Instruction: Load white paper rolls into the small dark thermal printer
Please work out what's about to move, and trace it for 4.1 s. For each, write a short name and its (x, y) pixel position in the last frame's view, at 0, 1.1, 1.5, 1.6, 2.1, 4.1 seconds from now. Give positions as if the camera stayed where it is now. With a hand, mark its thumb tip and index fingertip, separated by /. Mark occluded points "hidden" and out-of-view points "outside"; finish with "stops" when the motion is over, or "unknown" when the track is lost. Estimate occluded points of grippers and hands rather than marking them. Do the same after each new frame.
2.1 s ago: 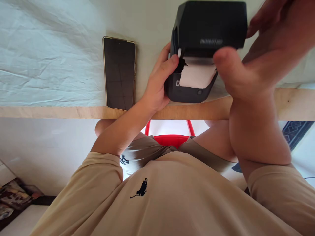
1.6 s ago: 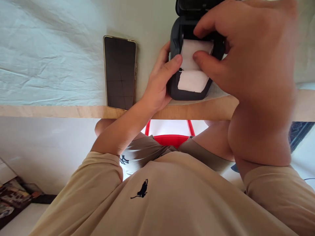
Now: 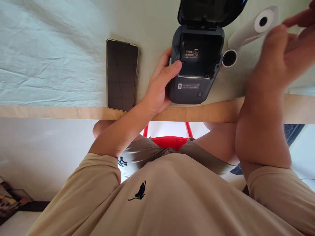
white paper roll with narrow core: (253, 29) hidden hidden (210, 51) (203, 58) (196, 71)
left hand: (179, 59)/(186, 48) (181, 61)/(185, 33) (183, 65)/(190, 51) (186, 63)/(190, 51) (185, 67)/(188, 49) (192, 82)/(185, 44)

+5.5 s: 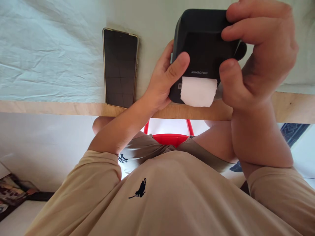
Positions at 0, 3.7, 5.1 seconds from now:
left hand: (185, 50)/(197, 39) (176, 45)/(187, 38) (190, 50)/(196, 38)
right hand: (228, 66)/(221, 33) (251, 55)/(260, 19) unknown

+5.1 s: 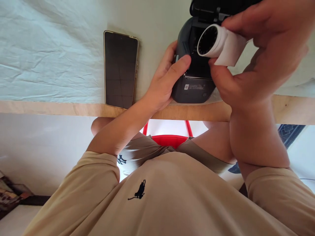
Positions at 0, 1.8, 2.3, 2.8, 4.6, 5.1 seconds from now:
small dark thermal printer: (199, 62) (199, 59) (203, 57) (203, 57) (203, 58) (203, 55)
white paper roll with wide core: hidden (201, 61) (202, 64) (200, 86) (197, 90) (197, 90)
left hand: (188, 53)/(194, 42) (196, 70)/(192, 47) (196, 74)/(198, 49) (196, 78)/(191, 49) (170, 41)/(196, 49) (174, 45)/(190, 44)

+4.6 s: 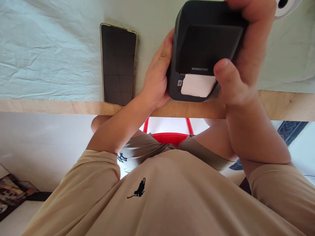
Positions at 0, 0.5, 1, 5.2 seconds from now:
white paper roll with wide core: (198, 85) (198, 85) (201, 48) hidden
white paper roll with narrow core: (285, 7) hidden hidden (262, 15)
left hand: (169, 32)/(197, 41) (173, 36)/(190, 34) (177, 44)/(194, 35) (182, 42)/(195, 39)

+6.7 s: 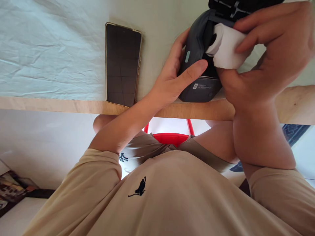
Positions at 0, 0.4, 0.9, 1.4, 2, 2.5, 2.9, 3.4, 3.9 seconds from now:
small dark thermal printer: (208, 58) (208, 56) (206, 53) (208, 51) (213, 57) (216, 50) (215, 51) (215, 52) (214, 54)
white paper roll with narrow core: (228, 46) (220, 54) (208, 54) (209, 55) (214, 64) (213, 66) (207, 84) (206, 90) (204, 90)
left hand: (183, 63)/(211, 39) (196, 61)/(205, 26) (196, 58)/(200, 36) (195, 67)/(193, 26) (196, 75)/(202, 25) (195, 77)/(200, 24) (181, 61)/(193, 19) (184, 59)/(194, 19) (201, 55)/(205, 36)
right hand: (233, 61)/(231, 45) (226, 66)/(221, 55) (210, 85)/(207, 72) (212, 74)/(227, 36) (304, 36)/outside outside (238, 72)/(243, 24) (234, 63)/(243, 6) (228, 68)/(239, 11)

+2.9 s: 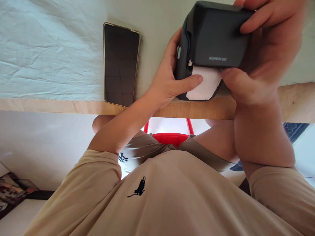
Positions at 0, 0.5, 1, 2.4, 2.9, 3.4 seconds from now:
white paper roll with narrow core: (206, 83) (205, 89) (202, 89) stops
left hand: (179, 61)/(190, 19) (182, 58)/(191, 18) (199, 53)/(203, 35) (177, 35)/(204, 46) (179, 38)/(211, 40) (188, 42)/(205, 44)
right hand: (235, 71)/(240, 23) (231, 61)/(240, 4) (226, 66)/(236, 9) unknown

